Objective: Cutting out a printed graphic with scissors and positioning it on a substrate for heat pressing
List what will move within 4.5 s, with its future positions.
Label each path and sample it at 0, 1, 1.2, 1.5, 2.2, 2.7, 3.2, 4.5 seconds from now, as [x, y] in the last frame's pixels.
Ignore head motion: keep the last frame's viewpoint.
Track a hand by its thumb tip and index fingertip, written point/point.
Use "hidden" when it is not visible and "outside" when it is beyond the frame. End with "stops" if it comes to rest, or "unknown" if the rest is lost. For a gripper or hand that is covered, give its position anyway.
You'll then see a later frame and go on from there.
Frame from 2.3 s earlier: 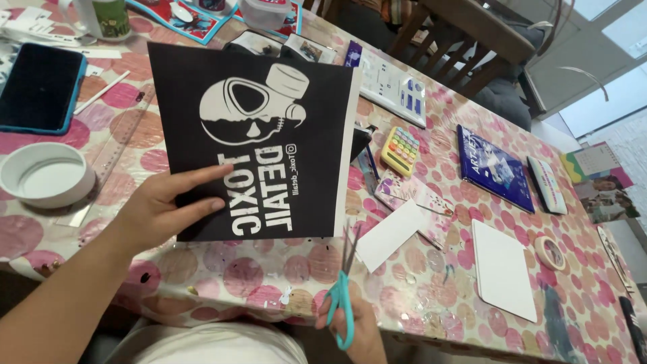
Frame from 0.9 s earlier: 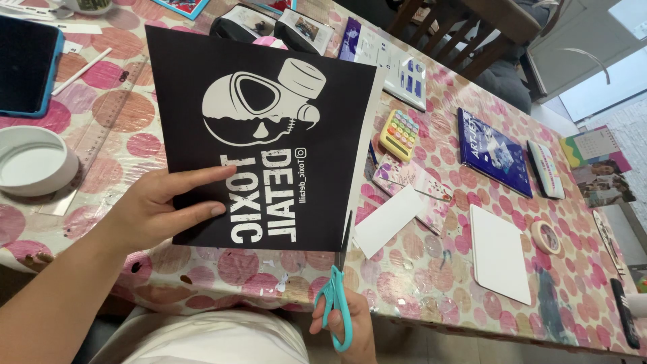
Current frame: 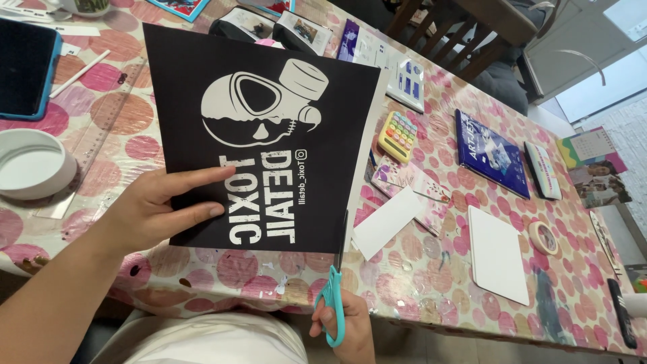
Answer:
black printed graphic sheet: [259, 147] [267, 162] [268, 163] [272, 173] [273, 179] [277, 191] [279, 196] [286, 218]
turquoise-handled scissors: [335, 278] [338, 277] [338, 277] [343, 276] [343, 277] [346, 279] [348, 278] [360, 267]
left hand: [216, 215]/[229, 171] [220, 224]/[235, 184] [220, 224]/[235, 184] [222, 232]/[240, 193] [224, 235]/[241, 196] [226, 244]/[246, 207] [229, 249]/[249, 212] [234, 260]/[255, 229]
right hand: [322, 308]/[316, 317] [319, 302]/[320, 316] [317, 300]/[322, 317] [322, 299]/[320, 311] [320, 298]/[319, 308] [320, 293]/[315, 299] [322, 301]/[316, 293] [333, 290]/[324, 278]

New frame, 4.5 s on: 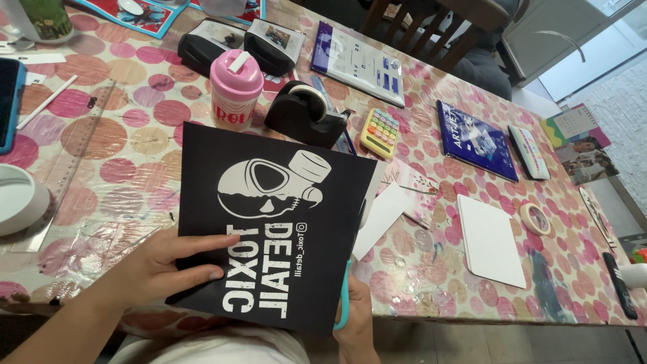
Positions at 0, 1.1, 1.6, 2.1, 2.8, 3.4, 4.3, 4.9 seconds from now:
black printed graphic sheet: [268, 226] [271, 234] [275, 243] [276, 242] [284, 248] [283, 221] [214, 226] [209, 225]
turquoise-handled scissors: [348, 268] [353, 266] [356, 264] [357, 264] [361, 263] [388, 243] [434, 254] [434, 254]
white paper offcuts: [382, 217] [382, 217] [382, 217] [382, 217] [382, 217] [382, 217] [349, 186] [316, 158]
left hand: [218, 274]/[237, 241] [218, 280]/[240, 247] [222, 285]/[245, 253] [222, 285]/[245, 253] [230, 287]/[254, 258] [249, 259]/[266, 228] [170, 248]/[185, 211] [180, 257]/[190, 219]
right hand: [322, 294]/[313, 282] [321, 288]/[317, 282] [334, 288]/[321, 274] [331, 280]/[322, 272] [333, 274]/[327, 269] [376, 257]/[369, 258] [306, 224]/[342, 203] [306, 197]/[332, 167]

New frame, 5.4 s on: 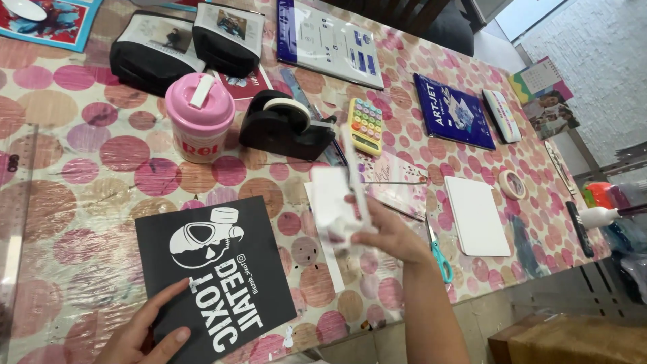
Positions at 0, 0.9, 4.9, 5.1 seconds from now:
black printed graphic sheet: [214, 278] [225, 265] hidden outside
white paper offcuts: [337, 202] [424, 134] [408, 112] [408, 112]
white rounded-corner blank pad: [476, 216] [476, 216] [263, 265] [264, 249]
left hand: [187, 328]/[187, 281] [163, 335]/[169, 287] unknown
right hand: [352, 241]/[343, 203] [404, 162]/[407, 167] [242, 348]/[225, 323] [274, 355]/[244, 311]

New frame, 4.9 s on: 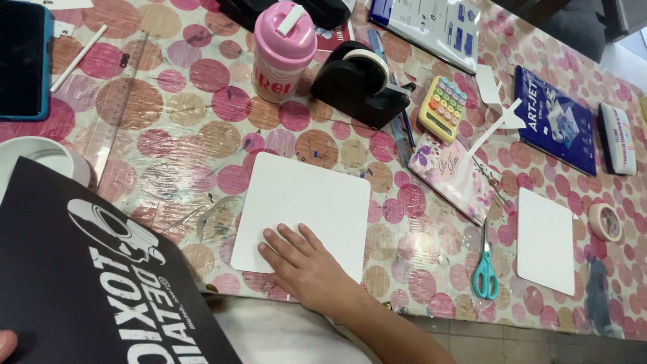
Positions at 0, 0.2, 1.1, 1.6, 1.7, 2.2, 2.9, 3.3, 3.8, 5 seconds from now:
black printed graphic sheet: hidden [130, 275] [307, 218] [308, 217] [307, 218] [305, 219] [305, 219] [303, 217] [307, 204] [306, 208]
white rounded-corner blank pad: [303, 219] [308, 205] [308, 205] [308, 205] [308, 205] [308, 205] [308, 205] [308, 205] [308, 205] hidden
right hand: [269, 275]/[261, 247] [299, 280]/[281, 238] [365, 248]/[372, 234] [364, 249]/[371, 238] [364, 251]/[370, 239] [366, 252]/[372, 237] [372, 245]/[377, 229] [369, 207]/[376, 190] stops

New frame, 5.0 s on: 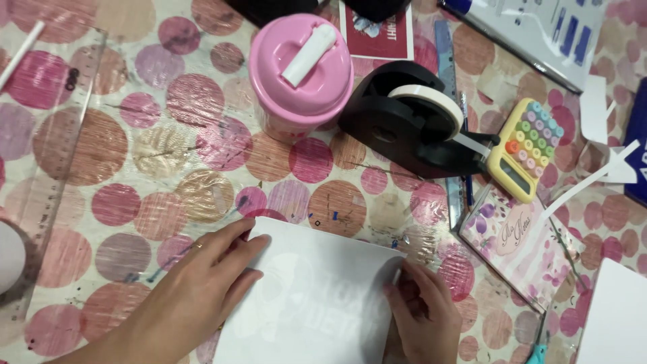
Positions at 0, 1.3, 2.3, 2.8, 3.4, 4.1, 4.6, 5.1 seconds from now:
black printed graphic sheet: [311, 298] outside hidden hidden hidden hidden hidden hidden
left hand: [257, 273]/[264, 241] outside unknown

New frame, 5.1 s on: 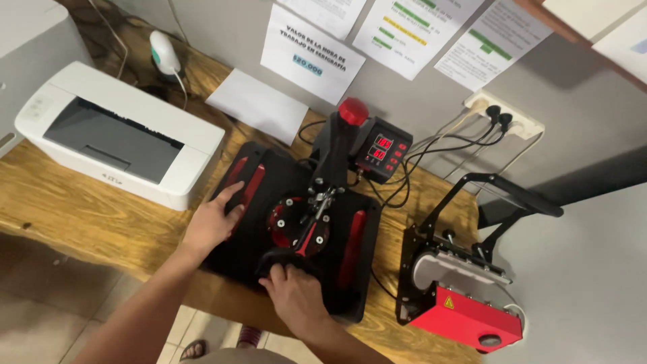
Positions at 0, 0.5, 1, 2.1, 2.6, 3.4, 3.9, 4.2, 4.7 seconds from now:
black and red heat press head with lever: [293, 227] [295, 231] [302, 236] [380, 200] [382, 185] [380, 182] stops
brown protective sheet: [258, 306] [258, 306] [258, 306] [266, 243] [279, 239] [360, 155] [163, 145] [156, 169] [176, 170]
left hand: [241, 207]/[242, 184] [240, 207]/[242, 183] [248, 216]/[250, 192] [190, 266]/[171, 255] [220, 254]/[200, 235] [306, 88]/[306, 83] [24, 163]/[27, 164] [42, 192]/[39, 193] [124, 271]/[113, 257]
right hand: [259, 283]/[277, 274] [273, 313]/[295, 296] [372, 119]/[394, 123] [379, 241]/[383, 227] [397, 221]/[399, 209] [402, 228]/[405, 210] [355, 255]/[360, 244] [272, 262]/[274, 254] [238, 266]/[232, 255]

